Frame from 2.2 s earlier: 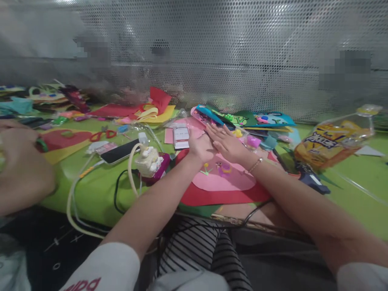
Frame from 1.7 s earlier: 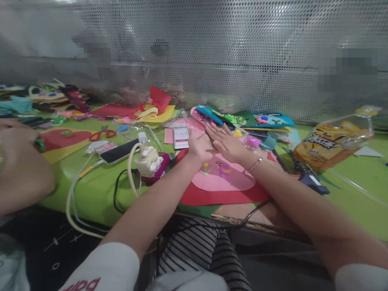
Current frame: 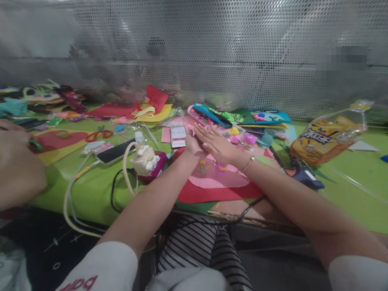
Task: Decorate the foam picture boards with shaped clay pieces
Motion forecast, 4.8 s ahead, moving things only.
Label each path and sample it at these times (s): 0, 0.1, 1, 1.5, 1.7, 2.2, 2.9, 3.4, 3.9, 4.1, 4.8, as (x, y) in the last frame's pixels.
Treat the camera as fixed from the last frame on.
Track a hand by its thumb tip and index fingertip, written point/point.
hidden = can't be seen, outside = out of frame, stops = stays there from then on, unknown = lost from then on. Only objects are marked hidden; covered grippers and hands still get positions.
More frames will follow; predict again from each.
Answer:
thin black clay strip: (199, 136) (199, 136) (198, 134) (204, 132) (204, 139) (204, 148) stops
left hand: (192, 127)/(208, 121) (197, 126)/(205, 125) (185, 127)/(205, 119) (182, 125)/(201, 123) (186, 127)/(196, 126) (206, 185)/(207, 172) (206, 187)/(207, 177) (203, 179)/(204, 167) (198, 161)/(199, 160) (196, 157)/(200, 156) (201, 158)/(201, 150)
right hand: (203, 146)/(192, 131) (199, 151)/(188, 133) (200, 139)/(195, 134) (208, 133)/(204, 133) (210, 139)/(207, 139) (210, 144)/(206, 145) (208, 147)/(206, 148) (204, 147)/(200, 148) (206, 147)/(201, 147) (207, 147)/(202, 148) (211, 148)/(205, 149)

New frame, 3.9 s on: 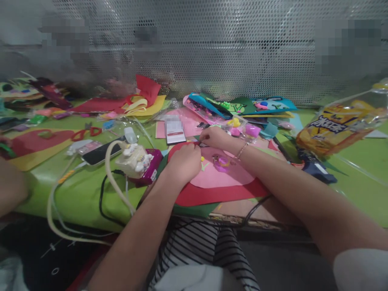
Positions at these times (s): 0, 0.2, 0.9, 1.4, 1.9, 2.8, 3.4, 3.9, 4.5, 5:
left hand: (196, 157)/(197, 156) (195, 154)/(198, 151) (200, 154)/(200, 145) stops
right hand: (205, 141)/(200, 142) (205, 141)/(200, 143) (210, 142)/(204, 144) (208, 143)/(207, 144) (207, 147)/(203, 146) (211, 144)/(205, 149) (211, 144)/(206, 149) (212, 140)/(208, 145) (209, 148)/(204, 150) (209, 144)/(202, 146)

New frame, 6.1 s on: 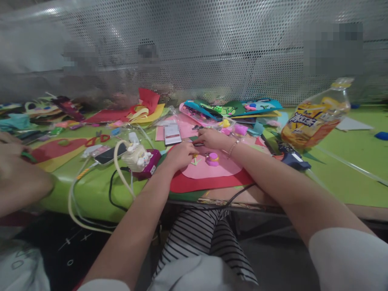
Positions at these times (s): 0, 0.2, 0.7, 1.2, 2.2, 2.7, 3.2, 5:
left hand: (195, 155)/(199, 155) (196, 155)/(197, 155) (196, 152)/(196, 148) (206, 127)/(204, 123) stops
right hand: (199, 143)/(192, 144) (199, 142)/(194, 144) (211, 126)/(205, 125) (215, 130)/(208, 128) (199, 154)/(193, 158) (201, 156)/(196, 161) (199, 156)/(194, 161) (215, 128)/(211, 124)

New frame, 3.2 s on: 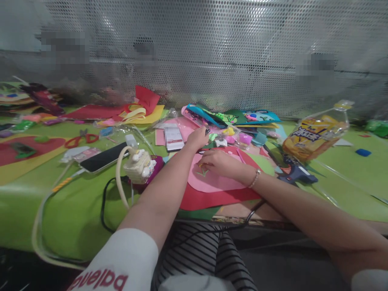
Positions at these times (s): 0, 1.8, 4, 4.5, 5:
right hand: (206, 165)/(201, 170) (220, 136)/(216, 131) (219, 137)/(226, 138) (219, 134)/(221, 135) (219, 136)/(222, 136)

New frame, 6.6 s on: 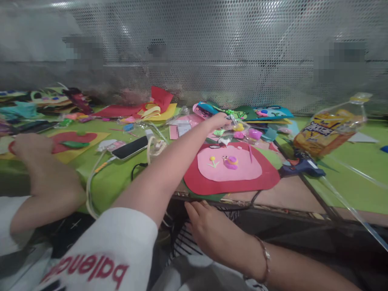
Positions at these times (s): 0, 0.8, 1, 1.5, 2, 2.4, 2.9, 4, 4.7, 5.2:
black clay in clear bag: hidden (201, 191) (199, 198) (201, 198) (202, 215) (210, 220) (220, 227) (211, 213) (270, 158) (268, 214)
black power cord: (133, 171) (133, 171) (133, 171) (130, 171) (128, 171) (129, 215) (183, 227) (192, 226) (205, 219) (204, 247)
thick cream cable: (150, 150) (150, 150) (150, 150) (150, 150) (150, 150) (150, 150) (169, 179) (157, 185) (219, 144) (226, 163)
thin white charging cable: hidden hidden (158, 210) (158, 210) (158, 210) (158, 210) (176, 215) (185, 239) (168, 231) (164, 251)
left hand: (236, 120)/(234, 121) (162, 179)/(170, 154) (138, 172)/(142, 158) unknown
right hand: (190, 227)/(186, 217) (204, 185)/(196, 192) (197, 197)/(193, 205) (198, 198)/(199, 207) (201, 215)/(196, 217) (203, 235)/(202, 236) (223, 225)/(225, 239) (213, 199)/(202, 215) (274, 147)/(262, 154) (256, 211)/(244, 206)

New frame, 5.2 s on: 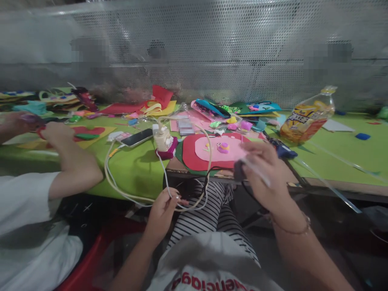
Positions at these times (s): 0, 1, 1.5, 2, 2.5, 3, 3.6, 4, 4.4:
black clay in clear bag: (244, 171) (213, 176) (221, 170) (222, 171) (227, 176) (222, 172) (202, 187) (209, 174) (207, 163)
black power cord: (197, 190) (191, 185) (190, 179) (192, 177) (195, 178) (197, 189) (193, 194) (191, 186) (190, 188)
thin white charging cable: (169, 192) (176, 199) (180, 198) (182, 196) (178, 198) (173, 203) (168, 206) stops
left hand: (177, 195)/(178, 201) (189, 205)/(187, 192) (181, 199)/(184, 198) (185, 198)/(189, 200) (183, 193)/(187, 179) (202, 190)/(202, 185) (200, 185)/(197, 184) (199, 196)/(198, 182) (198, 199)/(199, 183)
right hand: (235, 169)/(227, 168) (215, 167)/(207, 173) (224, 162)/(218, 165) (225, 163)/(219, 168) (229, 167)/(221, 173) (223, 166)/(215, 176) (202, 188)/(199, 197) (211, 170)/(206, 180) (208, 154)/(209, 168)

